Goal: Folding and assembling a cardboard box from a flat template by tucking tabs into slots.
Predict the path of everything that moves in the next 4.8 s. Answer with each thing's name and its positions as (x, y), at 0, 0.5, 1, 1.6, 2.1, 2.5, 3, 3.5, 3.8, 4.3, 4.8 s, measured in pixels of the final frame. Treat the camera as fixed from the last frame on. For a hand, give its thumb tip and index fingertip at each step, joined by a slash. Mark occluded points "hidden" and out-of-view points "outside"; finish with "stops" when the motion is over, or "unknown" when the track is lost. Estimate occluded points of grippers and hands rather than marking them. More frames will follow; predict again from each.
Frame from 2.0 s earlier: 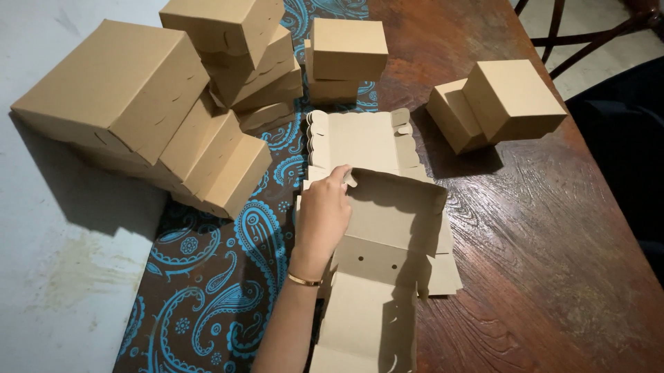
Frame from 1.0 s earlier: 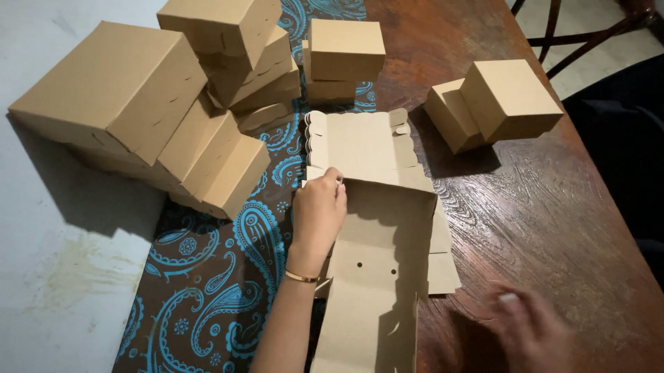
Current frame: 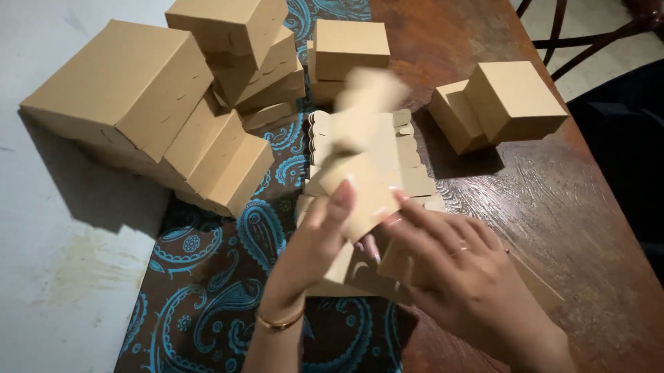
brown cardboard box with scalloped lid: (379, 207) (366, 212) (395, 211) (363, 196) (359, 205) (356, 205) (350, 205) (340, 203) (343, 214) (350, 175) (425, 187)
left hand: (350, 197)/(367, 193) (357, 186)/(351, 173) (390, 195)/(377, 194) (419, 210)/(397, 189) (401, 224)/(405, 213) (407, 231)/(415, 209) (386, 210)/(376, 231) (376, 212)/(382, 195) (381, 243)/(396, 228) (393, 240)/(397, 203) (357, 201)/(360, 162)
right hand: (395, 287)/(391, 222) (432, 285)/(433, 240) (482, 204)/(491, 213) (441, 201)/(447, 210) (439, 204)/(447, 215) (428, 202)/(433, 209) (425, 192)/(430, 174) (407, 197)/(431, 171) (404, 221)/(407, 161) (396, 243)/(392, 174) (488, 223)/(479, 182)

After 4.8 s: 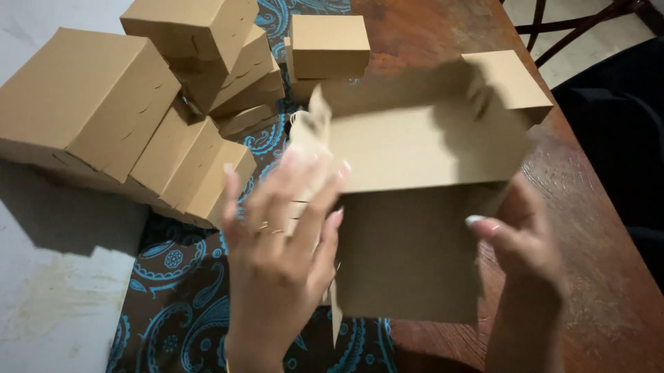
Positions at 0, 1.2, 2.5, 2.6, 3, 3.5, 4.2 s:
brown cardboard box with scalloped lid: (410, 192) (382, 177) (431, 193) (432, 193) (415, 203) (386, 208) (387, 209)
left hand: (339, 212)/(339, 172) (364, 211)/(304, 132) (404, 264)/(395, 214) (410, 260)/(393, 204) (405, 242)/(389, 198) (356, 201)/(361, 180) (362, 189)/(361, 202)
right hand: (477, 224)/(466, 182) (465, 166)/(459, 145) (444, 171)/(450, 178) (445, 166)/(448, 176) (432, 159)/(431, 157) (399, 176)/(397, 166) (391, 193)/(385, 181)

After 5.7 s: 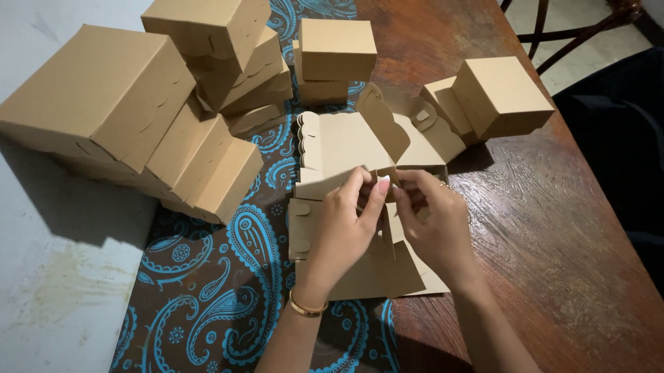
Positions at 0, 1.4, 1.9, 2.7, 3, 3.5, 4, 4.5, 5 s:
brown cardboard box with scalloped lid: (389, 197) (395, 197) (394, 197) (342, 161) (329, 155) (352, 165) (369, 178) (365, 176) (363, 171)
left hand: (385, 181)/(377, 198) (390, 180)/(379, 170) (406, 206)/(390, 159) (290, 160)/(277, 131) (281, 158)/(258, 133) (308, 159)/(293, 135) (340, 191)/(328, 168) (351, 236)/(336, 192) (366, 216)/(360, 176)
right hand: (397, 189)/(392, 175) (394, 197)/(388, 172) (411, 189)/(392, 169) (443, 182)/(430, 159) (415, 204)/(405, 171) (418, 204)/(406, 183) (417, 204)/(422, 206) (413, 206)/(413, 176) (391, 197)/(405, 215)

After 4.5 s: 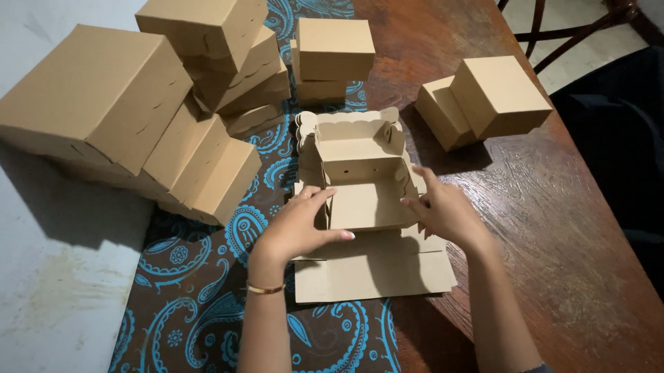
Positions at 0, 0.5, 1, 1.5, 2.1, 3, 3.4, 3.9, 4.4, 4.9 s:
brown cardboard box with scalloped lid: (363, 176) (361, 171) (353, 168) stops
left hand: (350, 237)/(334, 192) (365, 217)/(358, 177) (398, 219)/(384, 198) (396, 210)/(391, 188) (392, 199)/(384, 178) (394, 193)/(384, 177) (393, 194)/(388, 174) (393, 195)/(392, 174) (391, 199)/(395, 179) (389, 195)/(387, 174)
right hand: (411, 206)/(411, 176) (389, 197)/(404, 215) (389, 186)/(393, 210) (400, 202)/(402, 211) (401, 191)/(396, 196) (396, 182)/(396, 188) stops

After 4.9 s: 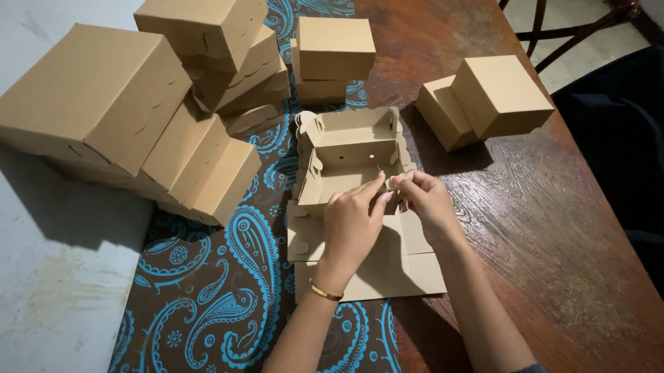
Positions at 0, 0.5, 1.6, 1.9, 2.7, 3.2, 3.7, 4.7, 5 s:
brown cardboard box with scalloped lid: (354, 164) (354, 164) (355, 164) (355, 164) (354, 164) (352, 164) (365, 168) stops
left hand: (390, 195)/(387, 174) (389, 198)/(386, 171) (385, 199)/(387, 179) (384, 199)/(389, 179) (388, 197)/(386, 182) (384, 211)/(386, 190) (341, 184)/(341, 177) (346, 203)/(333, 214) (344, 205)/(336, 213)
right hand: (395, 179)/(397, 188) (393, 178)/(394, 186) (395, 178)/(398, 189) (393, 180)/(396, 191) (400, 176)/(400, 183) (391, 186)/(394, 193) (416, 186)/(417, 189) (419, 190)/(417, 184) (426, 185)/(423, 178)

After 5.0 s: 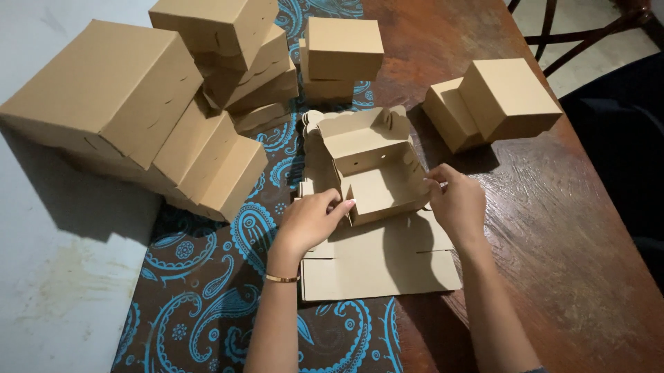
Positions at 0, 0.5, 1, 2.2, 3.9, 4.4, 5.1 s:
brown cardboard box with scalloped lid: (373, 168) (380, 164) (382, 164) (394, 166) (359, 176) (360, 177) (345, 154)
left hand: (349, 204)/(341, 212) (354, 185)/(359, 192) (373, 176)/(376, 190) (384, 178)/(383, 190) (317, 158)/(306, 192) (316, 158)/(306, 192) (289, 152)/(305, 154)
right hand: (431, 187)/(429, 180) (374, 202)/(373, 189) (388, 197)/(384, 184) (389, 200)/(385, 185) unknown

